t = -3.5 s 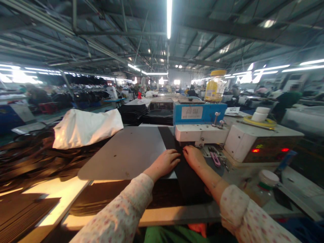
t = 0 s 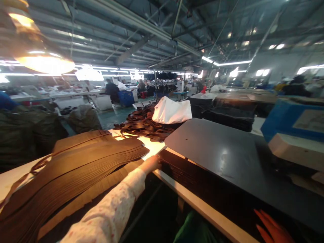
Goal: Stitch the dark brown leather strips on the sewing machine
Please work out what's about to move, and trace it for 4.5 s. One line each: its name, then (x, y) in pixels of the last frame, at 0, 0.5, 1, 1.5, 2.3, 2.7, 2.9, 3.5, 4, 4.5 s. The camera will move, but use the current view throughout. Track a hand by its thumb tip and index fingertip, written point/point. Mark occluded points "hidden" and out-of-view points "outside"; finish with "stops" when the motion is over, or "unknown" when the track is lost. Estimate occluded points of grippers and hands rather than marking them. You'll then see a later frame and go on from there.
dark brown leather strip: (84, 170) (116, 169) (140, 169) (297, 192) (308, 237) (308, 238) (309, 237) (309, 237) (306, 232) (305, 227)
left hand: (161, 162)/(162, 161) (126, 152)/(123, 153) (151, 146)/(156, 142) outside (271, 184)/(270, 180) (271, 182)/(272, 179) (272, 181)/(271, 177) (271, 179)/(271, 176) (269, 176)/(271, 172) (270, 177)/(272, 173)
right hand: (259, 227)/(254, 214) (260, 228)/(253, 214) (241, 214)/(232, 195) (294, 186)/(291, 203) (282, 176)/(279, 172) (282, 174)/(274, 172) (281, 172)/(273, 170) stops

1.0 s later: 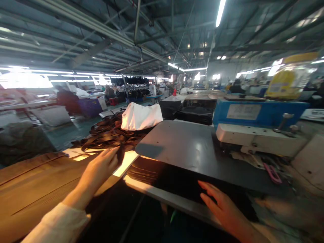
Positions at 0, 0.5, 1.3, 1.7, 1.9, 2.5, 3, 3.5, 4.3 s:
dark brown leather strip: (104, 188) (219, 166) (237, 195) (237, 196) (238, 195) (238, 195) (237, 192) (236, 189) (234, 183)
left hand: (117, 159)/(123, 153) (232, 202)/(239, 172) (220, 164)/(220, 161) (221, 163)/(221, 160) (221, 162)/(221, 159) (221, 160)/(221, 158) stops
right hand: (203, 196)/(198, 183) (226, 162)/(227, 174) (227, 156)/(226, 153) (227, 154)/(224, 154) stops

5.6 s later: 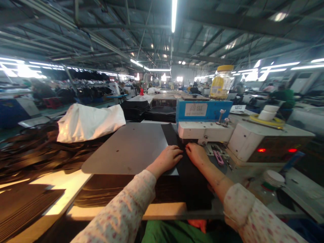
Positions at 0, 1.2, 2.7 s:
dark brown leather strip: (187, 167) (184, 159) (165, 130)
left hand: (183, 156)/(184, 153) (183, 156)/(185, 153) (173, 144)/(173, 142)

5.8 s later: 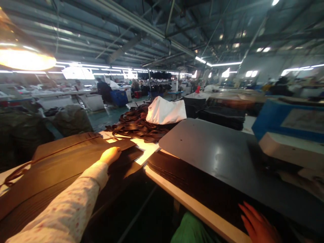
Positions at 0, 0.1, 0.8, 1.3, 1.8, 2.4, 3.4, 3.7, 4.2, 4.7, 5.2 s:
dark brown leather strip: hidden (112, 176) (291, 240) (285, 234) (283, 234) (285, 231) (277, 222) (278, 220) (275, 213) (272, 205) (268, 197)
right hand: (243, 217)/(238, 208) (237, 216)/(230, 207) (299, 190)/(297, 208) (277, 179)/(274, 176) (272, 172)/(265, 168) (271, 168)/(263, 168) (270, 167)/(267, 168) stops

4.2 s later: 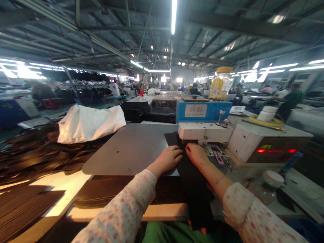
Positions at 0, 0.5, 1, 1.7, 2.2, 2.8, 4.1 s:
dark brown leather strip: (193, 180) (192, 175) (189, 170) (187, 165) (185, 160) (176, 143) (168, 131)
left hand: (182, 156)/(184, 152) (182, 156)/(184, 152) (182, 156)/(184, 152) (182, 156)/(184, 153) (182, 156)/(184, 152) (183, 157)/(184, 151) (175, 144)/(175, 143)

